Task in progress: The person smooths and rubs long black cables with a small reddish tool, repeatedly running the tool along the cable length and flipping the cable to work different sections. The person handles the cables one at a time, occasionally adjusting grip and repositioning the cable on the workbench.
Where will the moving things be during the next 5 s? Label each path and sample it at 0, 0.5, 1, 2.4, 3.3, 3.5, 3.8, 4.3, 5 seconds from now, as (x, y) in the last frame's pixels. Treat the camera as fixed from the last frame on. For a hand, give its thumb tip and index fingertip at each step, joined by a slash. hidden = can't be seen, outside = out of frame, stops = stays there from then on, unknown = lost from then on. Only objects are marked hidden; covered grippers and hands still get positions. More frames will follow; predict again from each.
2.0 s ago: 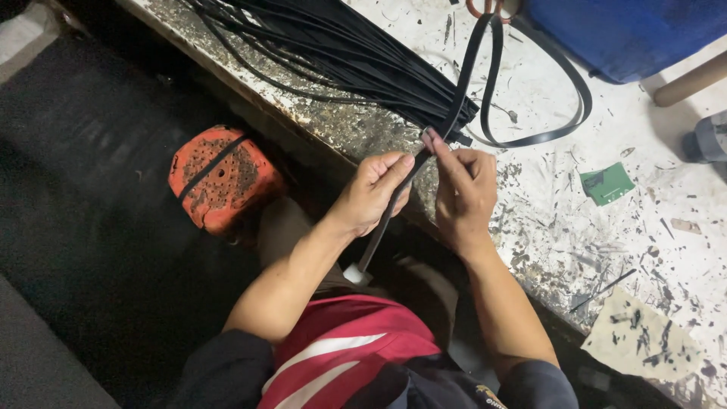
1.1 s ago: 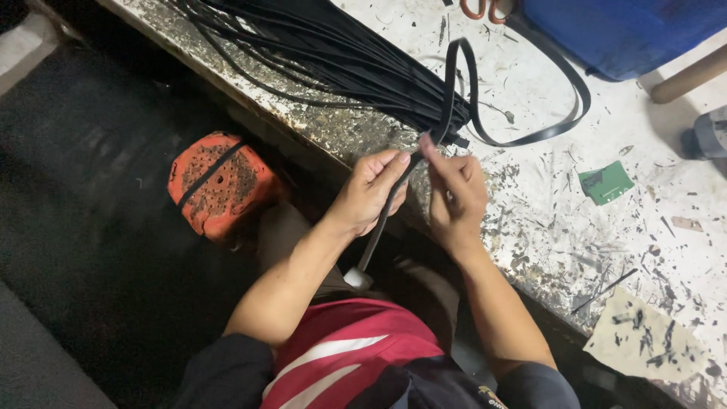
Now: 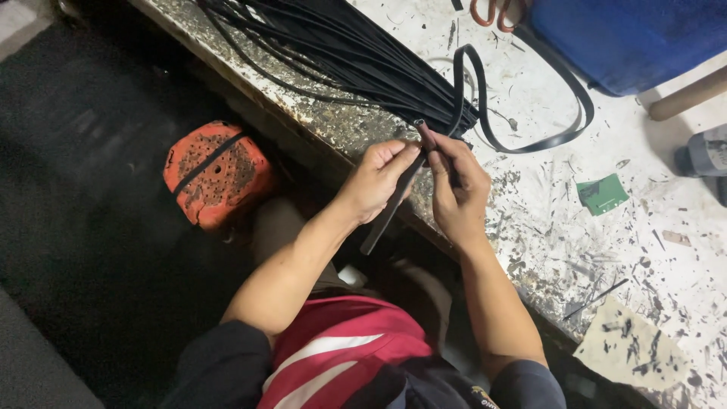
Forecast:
long flat black cable: (458, 77) (459, 78) (466, 81) (462, 78) (456, 85) (460, 91) (471, 82) (522, 69) (354, 215)
small reddish tube tool: (428, 140) (416, 154) (398, 186) (431, 154) (436, 142) (456, 145) (442, 170) (487, 120) (378, 176)
left hand: (421, 144)/(418, 166) (410, 152)/(406, 176) (410, 156)/(405, 179) (417, 155)/(410, 181) (414, 161)/(405, 187) (413, 161)/(402, 188) (414, 172)/(411, 196) (402, 200)/(392, 225) (287, 331)/(356, 244)
right hand: (429, 150)/(424, 130) (431, 174)/(422, 153) (425, 208)/(403, 188) (448, 169)/(436, 152) (448, 162)/(437, 136) (461, 169)/(468, 134) (405, 193)/(458, 142) (470, 131)/(479, 116) (367, 184)/(359, 158)

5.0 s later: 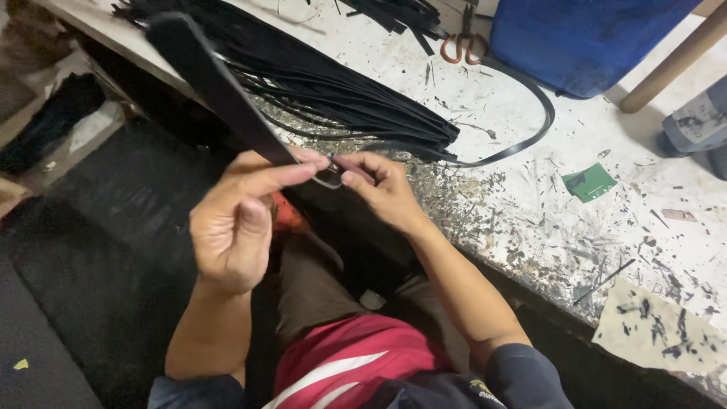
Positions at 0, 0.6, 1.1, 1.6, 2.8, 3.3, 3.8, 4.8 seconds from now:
long flat black cable: (324, 182) (363, 228) (371, 230) (374, 255) (321, 277) (355, 253) (349, 263) (299, 295)
small reddish tube tool: (352, 169) (448, 175) (565, 110) (456, 127) (293, 344) (320, 382) (484, 170) (388, 228)
left hand: (253, 200)/(308, 171) (339, 273)/(343, 238) (255, 319)/(270, 322) unknown
right hand: (343, 175)/(336, 158) (403, 186)/(400, 188) (530, 107)/(505, 117) (439, 124)/(419, 135) (268, 389)/(254, 391) (303, 405)/(285, 406) (468, 170)/(449, 165) (399, 236)/(399, 217)

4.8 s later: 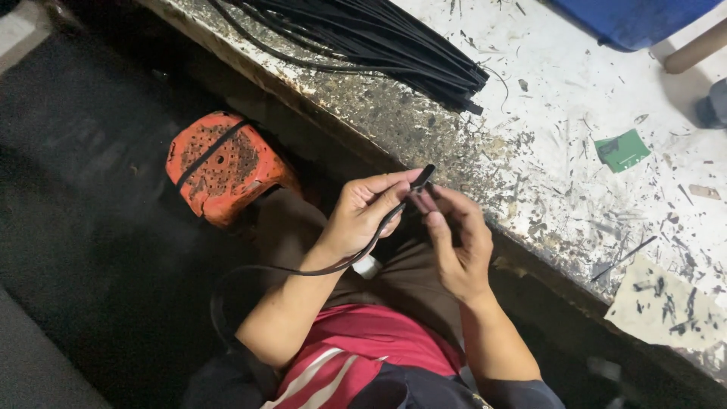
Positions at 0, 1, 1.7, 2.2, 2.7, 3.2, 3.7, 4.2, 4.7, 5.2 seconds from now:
long flat black cable: (312, 273) (317, 269) (316, 264) (316, 270) (322, 269) (325, 265) stops
small reddish tube tool: (425, 200) (452, 154) (406, 206) (395, 217) (438, 163) (424, 175) (438, 162) (429, 163) (408, 195) (440, 177)
left hand: (405, 183)/(418, 171) (401, 193)/(413, 181) (404, 189)/(415, 176) (406, 186)/(417, 174) (407, 187)/(418, 186) (403, 185)/(403, 207) (404, 186)/(402, 206) (404, 186)/(402, 209) (405, 182)/(404, 204) (408, 185)/(408, 207)
right hand: (439, 211)/(441, 187) (449, 163)/(445, 170) (419, 193)/(419, 200) (407, 212)/(413, 215) (427, 164)/(435, 185) (425, 191)/(426, 197) (434, 180)/(434, 188) (423, 184)/(428, 190) (408, 207)/(416, 215) (434, 178)/(431, 187)

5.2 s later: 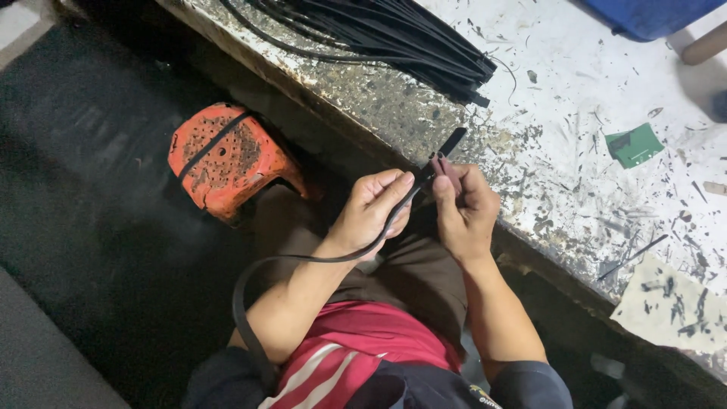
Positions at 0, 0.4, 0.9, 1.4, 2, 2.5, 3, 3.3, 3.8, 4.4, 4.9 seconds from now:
long flat black cable: (327, 259) (341, 256) (332, 253) (343, 255) (343, 245) (364, 241) (363, 243) (361, 246) (363, 246) (382, 231) (366, 241)
small reddish tube tool: (444, 172) (452, 132) (423, 177) (451, 144) (439, 143) (427, 155) (418, 179) (424, 164) (419, 175) (449, 130) (378, 207)
left hand: (411, 179)/(411, 202) (413, 182)/(414, 207) (407, 173)/(404, 197) (406, 178)/(402, 204) (403, 167)/(403, 190) (420, 153)/(429, 159) (414, 161)/(419, 178) (415, 165)/(421, 183) (412, 168)/(415, 189) (416, 153)/(422, 175) (405, 150)/(409, 172)
right hand: (438, 172)/(435, 182) (452, 147)/(448, 169) (431, 191)/(432, 202) (448, 163)/(447, 168) (430, 158)/(434, 171) (433, 166)/(436, 174) (420, 198)/(428, 209) (423, 189)/(432, 196) (422, 196)/(427, 197) (429, 136)/(445, 160) (394, 209)/(406, 217)

